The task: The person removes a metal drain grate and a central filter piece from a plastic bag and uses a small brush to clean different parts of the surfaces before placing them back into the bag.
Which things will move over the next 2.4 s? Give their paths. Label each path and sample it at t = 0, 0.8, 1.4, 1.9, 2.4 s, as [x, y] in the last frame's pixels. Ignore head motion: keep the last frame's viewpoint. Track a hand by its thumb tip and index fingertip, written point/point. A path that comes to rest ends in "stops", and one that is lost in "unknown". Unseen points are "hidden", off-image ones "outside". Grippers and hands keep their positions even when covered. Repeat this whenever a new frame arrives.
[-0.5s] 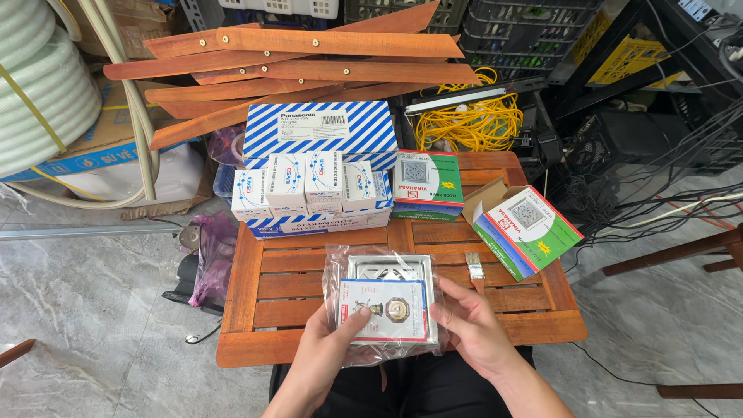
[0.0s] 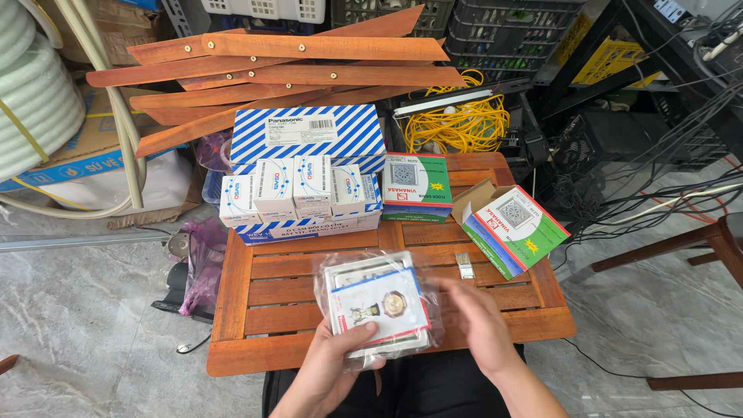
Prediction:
metal drain grate in clear plastic bag with label card: [377, 308] [372, 309] [406, 291] [424, 314] [433, 313]
left hand: [378, 329]/[380, 305] [370, 322]/[387, 306] [379, 305]/[405, 277] [410, 305]/[415, 298] [396, 289]/[417, 279]
right hand: [443, 297]/[427, 279] [459, 304]/[448, 311] [427, 316]/[443, 268] [446, 314]/[461, 283] [473, 299]/[478, 261]

